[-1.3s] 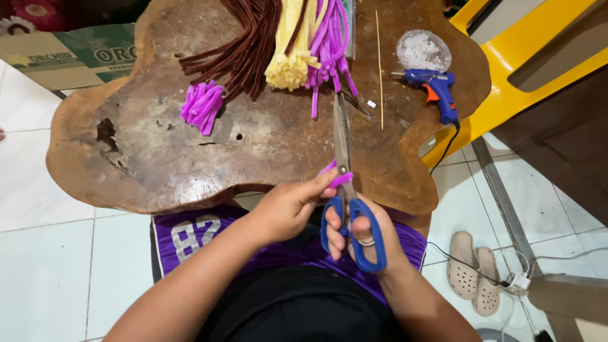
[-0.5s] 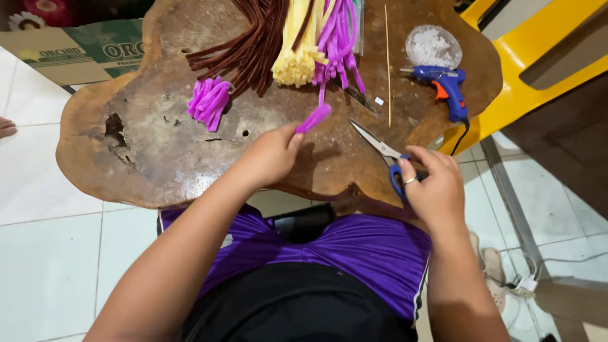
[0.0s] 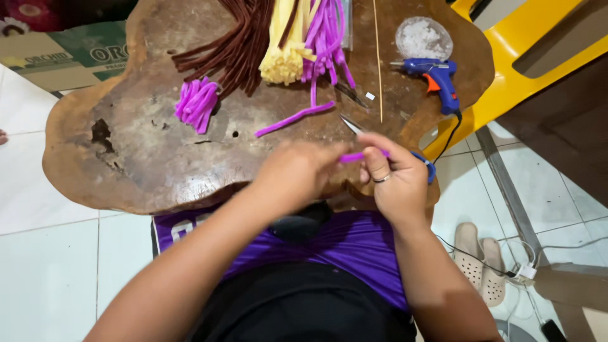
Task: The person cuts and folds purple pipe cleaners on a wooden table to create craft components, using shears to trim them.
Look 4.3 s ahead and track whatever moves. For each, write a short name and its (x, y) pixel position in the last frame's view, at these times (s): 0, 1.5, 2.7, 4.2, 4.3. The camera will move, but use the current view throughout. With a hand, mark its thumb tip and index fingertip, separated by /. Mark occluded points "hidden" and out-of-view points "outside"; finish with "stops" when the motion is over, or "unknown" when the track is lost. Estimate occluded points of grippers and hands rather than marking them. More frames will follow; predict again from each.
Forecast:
blue-handled scissors: (388, 147) (388, 147) (388, 147) (372, 169) (358, 195)
short purple pipe cleaner: (355, 157) (364, 186) (351, 173) (305, 166) (301, 161)
left hand: (341, 168)/(351, 147) (343, 195)/(354, 183) (336, 176)/(367, 212) (304, 162)/(318, 165) (300, 160)/(313, 155)
right hand: (365, 146)/(360, 137) (364, 184)/(354, 168) (378, 192)/(366, 177) (386, 199)/(394, 156) (389, 233)/(370, 174)

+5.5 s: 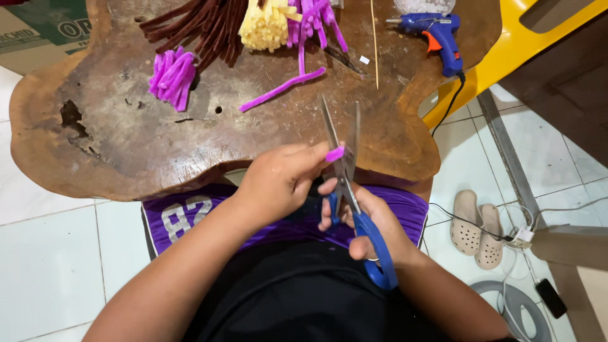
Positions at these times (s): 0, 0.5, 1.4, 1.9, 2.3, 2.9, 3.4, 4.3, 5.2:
blue-handled scissors: (346, 187) (337, 190) (376, 125) (368, 111) stops
short purple pipe cleaner: (333, 155) (328, 153) (178, 61) hidden hidden hidden hidden hidden hidden
short purple pipe cleaner: (282, 88) (282, 88) (282, 88) (282, 88) (337, 109) (351, 159) (350, 158) (347, 176) (303, 142)
left hand: (319, 166)/(334, 148) (307, 163)/(332, 146) (179, 76)/(177, 69) (240, 83)/(235, 86) (298, 137)/(293, 133) (355, 200)/(366, 188) (342, 171)/(343, 163) (353, 179)/(356, 200) (314, 142)/(332, 142)
right hand: (357, 259)/(325, 185) (347, 255)/(318, 196) (384, 149)/(391, 114) (373, 126)/(379, 108) (370, 114)/(360, 111) (371, 127)/(351, 134) (344, 160)/(333, 147) (367, 138)/(346, 146) (379, 147)/(388, 121)

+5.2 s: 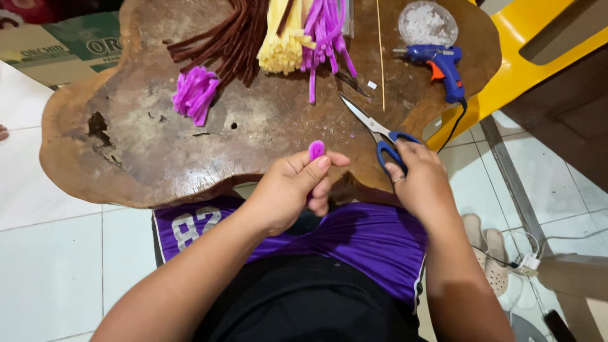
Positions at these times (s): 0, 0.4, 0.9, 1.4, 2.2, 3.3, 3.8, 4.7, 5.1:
blue-handled scissors: (380, 130) (373, 148) (351, 212) (351, 206) (343, 206) (385, 140) (376, 134) stops
short purple pipe cleaner: (315, 158) (312, 145) (296, 125) (310, 134) (335, 170) hidden hidden hidden hidden
purple pipe cleaner: hidden hidden hidden hidden hidden hidden hidden (354, 176) (313, 199)
left hand: (326, 158)/(342, 159) (314, 156)/(328, 141) (300, 139)/(318, 124) (310, 151)/(326, 121) (316, 187)/(331, 181) (220, 91)/(206, 51) (325, 76)/(325, 66) (359, 240)/(377, 236) (363, 266)/(376, 262)
right hand: (386, 166)/(395, 142) (381, 184)/(390, 139) (390, 269)/(360, 194) (373, 259)/(351, 198) (353, 257)/(326, 215) (389, 163)/(394, 135) (384, 156)/(380, 136) (357, 176)/(353, 172) (376, 168)/(341, 168)

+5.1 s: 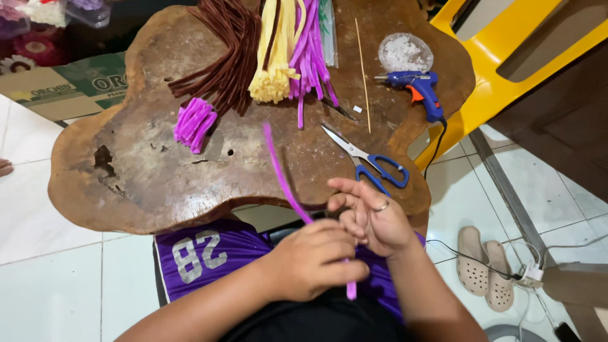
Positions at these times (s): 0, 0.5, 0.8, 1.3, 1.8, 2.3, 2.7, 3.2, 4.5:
purple pipe cleaner: (302, 213) (303, 242) (348, 225) (365, 229) (366, 216) (356, 228) (358, 224) (377, 225) (292, 152)
left hand: (352, 273)/(364, 269) (367, 321)/(394, 318) (358, 306)/(383, 288) (339, 240)/(353, 214) (350, 230)/(361, 211) (352, 243)/(348, 243) (353, 231)/(358, 253) (368, 237)/(364, 261) (290, 175)/(306, 178)
right hand: (361, 183)/(330, 184) (300, 253)/(299, 267) (361, 201)/(348, 217) (409, 202)/(397, 176) (367, 223)/(361, 200) (360, 229)/(348, 219) (362, 219)/(344, 216) (409, 190)/(380, 200) (374, 185)/(377, 154)

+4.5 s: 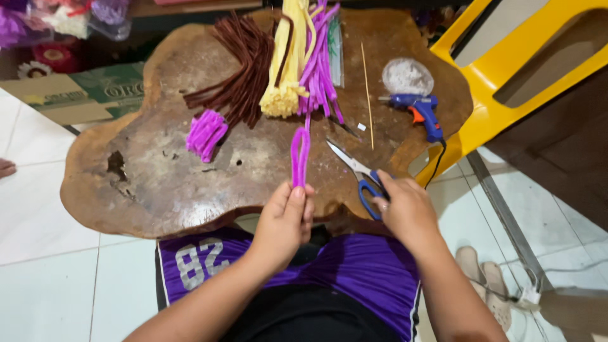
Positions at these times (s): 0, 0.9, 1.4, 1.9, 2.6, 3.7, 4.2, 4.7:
blue-handled scissors: (362, 171) (353, 231) (367, 205) (367, 210) (433, 187) (356, 165) stops
purple pipe cleaner: (300, 166) (314, 146) (344, 174) (351, 190) (349, 219) (358, 179) (346, 196) (350, 199)
short purple pipe cleaner: hidden hidden hidden hidden hidden (296, 157) (290, 176) (290, 176)
left hand: (298, 188)/(313, 192) (304, 176)/(310, 169) (319, 205)/(331, 179) (334, 234)/(344, 193) (326, 243)/(340, 217) (304, 168)/(288, 133) (340, 195)/(347, 175) (344, 210)/(350, 203)
right hand: (377, 202)/(380, 172) (392, 316)/(334, 228) (401, 288)/(342, 201) (396, 286)/(341, 213) (465, 258)/(398, 180) (397, 160)/(391, 158) (369, 183)/(368, 183) (354, 198)/(353, 193)

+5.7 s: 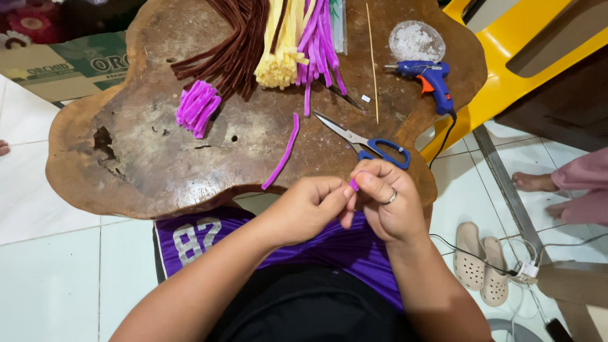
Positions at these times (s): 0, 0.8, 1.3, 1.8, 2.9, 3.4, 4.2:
blue-handled scissors: (358, 142) (358, 142) (366, 142) (339, 222) (340, 204) (333, 203) (324, 199)
purple pipe cleaner: (353, 185) (326, 173) (309, 143) (299, 128) (335, 172) (329, 170) (325, 179)
left hand: (354, 188)/(354, 214) (329, 167)/(342, 171) (308, 148)/(320, 140) (300, 139)/(309, 123) (319, 175)/(329, 179) (318, 175)/(327, 177) (315, 187)/(322, 182)
right hand: (358, 175)/(355, 183) (345, 210)/(343, 199) (382, 170)/(387, 146) (375, 307)/(321, 218) (340, 256)/(325, 216) (330, 249)/(319, 215) (324, 236)/(317, 212)

